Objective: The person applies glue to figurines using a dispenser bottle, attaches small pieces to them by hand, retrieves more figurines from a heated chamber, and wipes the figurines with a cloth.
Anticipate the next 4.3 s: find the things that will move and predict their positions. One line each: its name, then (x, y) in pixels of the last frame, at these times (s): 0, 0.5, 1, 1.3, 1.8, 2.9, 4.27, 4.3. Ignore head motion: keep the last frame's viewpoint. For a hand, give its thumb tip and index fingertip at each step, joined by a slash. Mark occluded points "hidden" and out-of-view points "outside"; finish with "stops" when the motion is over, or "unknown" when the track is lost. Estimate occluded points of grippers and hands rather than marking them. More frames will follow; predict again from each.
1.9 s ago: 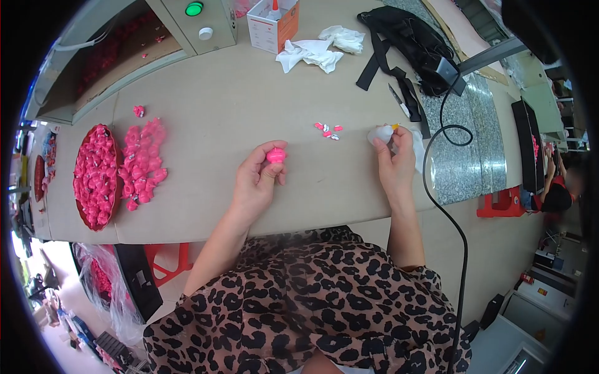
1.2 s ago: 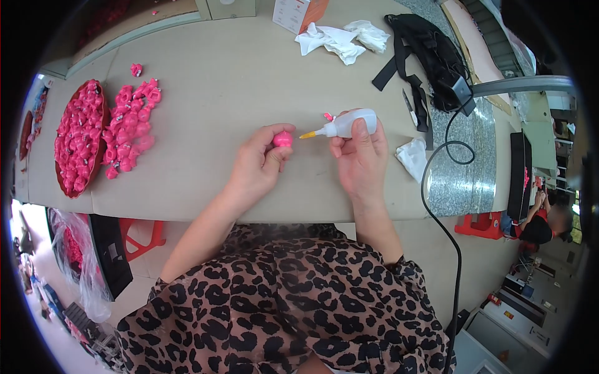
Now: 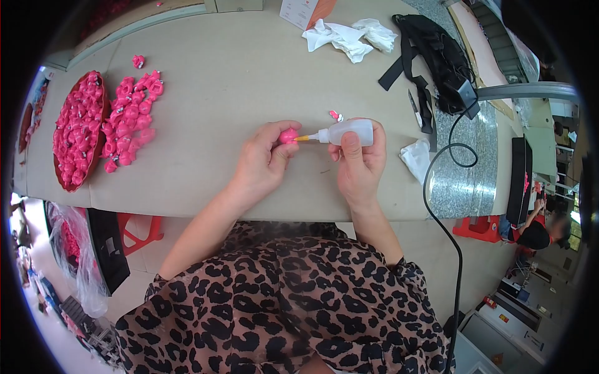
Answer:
glue bottle with yellow nozzle: (346, 133) (346, 134) (347, 135) (347, 138) (348, 139) (351, 132) (404, 130) (405, 130)
right hand: (351, 133)/(352, 124) (348, 135)/(352, 126) (348, 135)/(353, 125) (346, 140)/(354, 128) (346, 141)/(355, 128) (353, 131)/(355, 125) (395, 132)/(408, 120) (395, 133)/(410, 121)

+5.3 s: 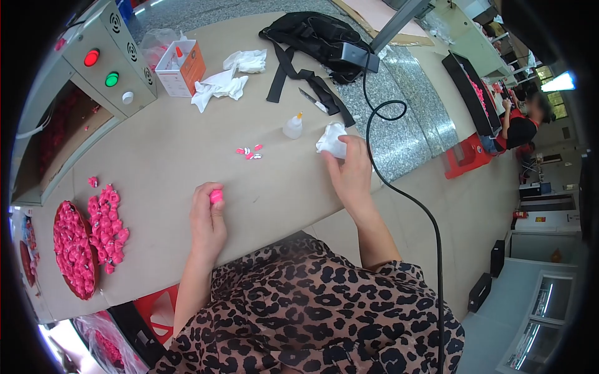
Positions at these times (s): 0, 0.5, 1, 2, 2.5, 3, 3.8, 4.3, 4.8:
pink figurine: (216, 196) (219, 197) (220, 200) (221, 200) (223, 198) (219, 195) (228, 202) (218, 202) (227, 201)
white wiping cloth: (331, 140) (289, 194) (243, 186) (236, 184) (253, 194) (271, 175) (243, 184) (261, 220) (266, 222)
left hand: (218, 198)/(219, 188) (221, 200)/(221, 188) (222, 201)/(221, 189) (216, 199)/(217, 188) (224, 198)/(219, 186) (220, 203)/(219, 186) (226, 201)/(220, 186) (230, 207)/(216, 191) (230, 206)/(225, 197)
right hand: (336, 152)/(344, 139) (288, 169)/(287, 167) (231, 204)/(226, 187) (224, 202)/(215, 182) (233, 186)/(231, 176) (252, 166)/(252, 160) (236, 183)/(231, 172) (227, 190)/(222, 201) (233, 192)/(234, 200)

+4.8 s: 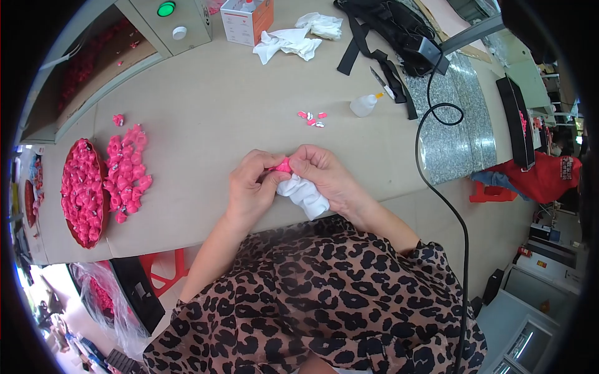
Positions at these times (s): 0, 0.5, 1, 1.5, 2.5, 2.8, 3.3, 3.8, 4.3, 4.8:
white wiping cloth: (304, 194) (310, 189) (310, 192) (309, 192) (307, 192) (308, 193) (307, 194) (308, 191) (313, 173) (294, 175)
left hand: (283, 171)/(281, 160) (285, 169)/(281, 155) (286, 175)/(295, 154) (285, 175)/(293, 156) (283, 174)/(293, 156) (283, 174)/(293, 157) (283, 175)/(294, 157) (281, 172)/(289, 152) (281, 166)/(276, 135) (282, 167)/(278, 150)

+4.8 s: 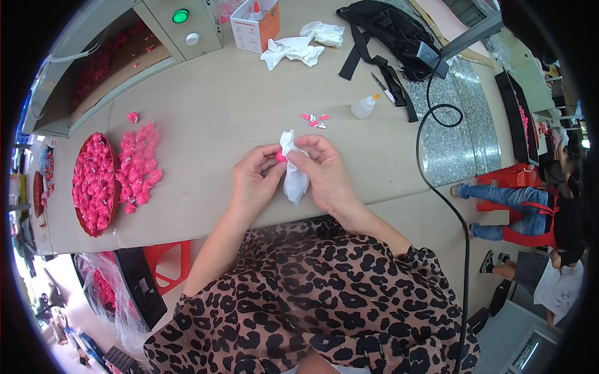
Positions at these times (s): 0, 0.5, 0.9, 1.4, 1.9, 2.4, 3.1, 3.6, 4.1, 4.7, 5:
white wiping cloth: (295, 170) (297, 171) (285, 165) (296, 171) (295, 172) (291, 174) (293, 176) (302, 162) (292, 177) (316, 163) (311, 183)
left hand: (285, 164)/(281, 147) (284, 161)/(276, 151) (284, 161)/(272, 153) (288, 166)/(280, 157) (291, 171)/(282, 168) (286, 171)/(281, 168) (285, 169)/(279, 167) (282, 161)/(272, 139) (289, 167)/(281, 148) (276, 156)/(288, 136) (283, 161)/(294, 148)
right hand: (293, 153)/(294, 146) (302, 143)/(300, 141) (305, 137)/(295, 136) (295, 152)/(288, 148) (296, 151)/(290, 151) (292, 161)/(288, 155) (293, 156)/(287, 154) (312, 140)/(299, 140) (292, 153)/(288, 151) (322, 143)/(314, 144) (301, 150)/(294, 158)

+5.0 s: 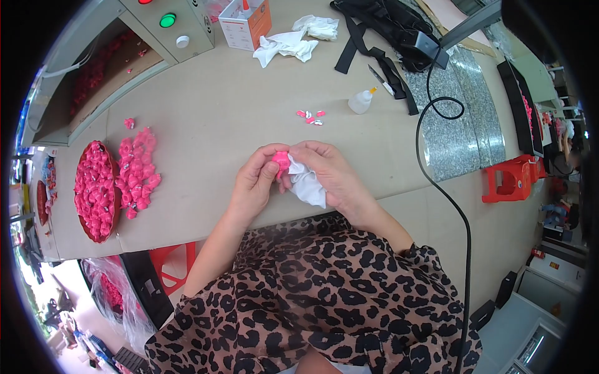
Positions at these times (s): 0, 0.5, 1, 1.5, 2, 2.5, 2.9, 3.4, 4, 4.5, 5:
pink figurine: (281, 161) (284, 165) (289, 171) (290, 170) (287, 170) (285, 165) (284, 163) (283, 167) (286, 164) (288, 169) (288, 169)
white wiping cloth: (307, 183) (309, 187) (313, 192) (310, 194) (313, 191) (309, 190) (311, 192) (309, 199) stops
left hand: (277, 161)/(289, 148) (280, 166)/(292, 150) (292, 173)/(300, 154) (291, 172)/(301, 156) (292, 175)/(285, 158) (287, 168)/(284, 157) (279, 163)/(290, 150) (286, 179)/(292, 148) (291, 176)/(291, 150) (286, 173)/(293, 156) (285, 173)/(293, 155)
right hand: (295, 150)/(289, 158) (293, 157)/(288, 163) (297, 163)/(297, 167) (296, 165)/(295, 165) (298, 158)/(296, 163) (298, 156)/(295, 163) (298, 160)/(294, 164) (296, 169)/(289, 167) stops

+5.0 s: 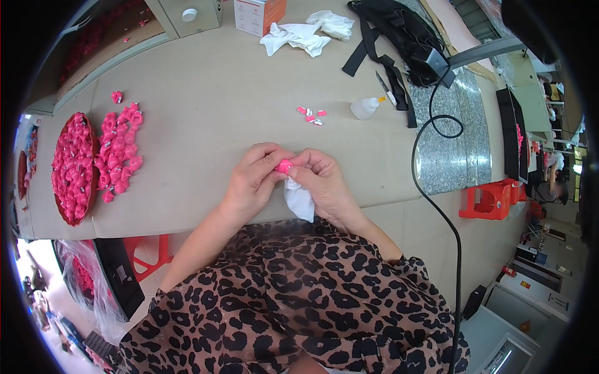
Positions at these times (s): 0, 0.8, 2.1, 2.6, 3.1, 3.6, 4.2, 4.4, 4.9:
pink figurine: (284, 167) (287, 168) (287, 169) (285, 166) (141, 125) hidden hidden hidden hidden
white wiping cloth: (299, 200) (303, 194) (301, 199) (306, 191) (421, 123) (401, 121) stops
left hand: (279, 171)/(290, 154) (293, 181)/(297, 154) (293, 179)/(294, 155) (289, 175)/(290, 152) (142, 132)/(136, 119) (104, 92)/(107, 88) (159, 3)/(156, 4) (141, 5)/(147, 4) (139, 76)/(162, 62)
right hand: (290, 167)/(290, 167) (297, 160)/(294, 165) (292, 162)/(294, 164) (301, 157)/(297, 157) (395, 129)/(400, 115) (389, 120)/(389, 103) (383, 116)/(384, 105) (385, 115)/(385, 105) (367, 121)/(382, 101)

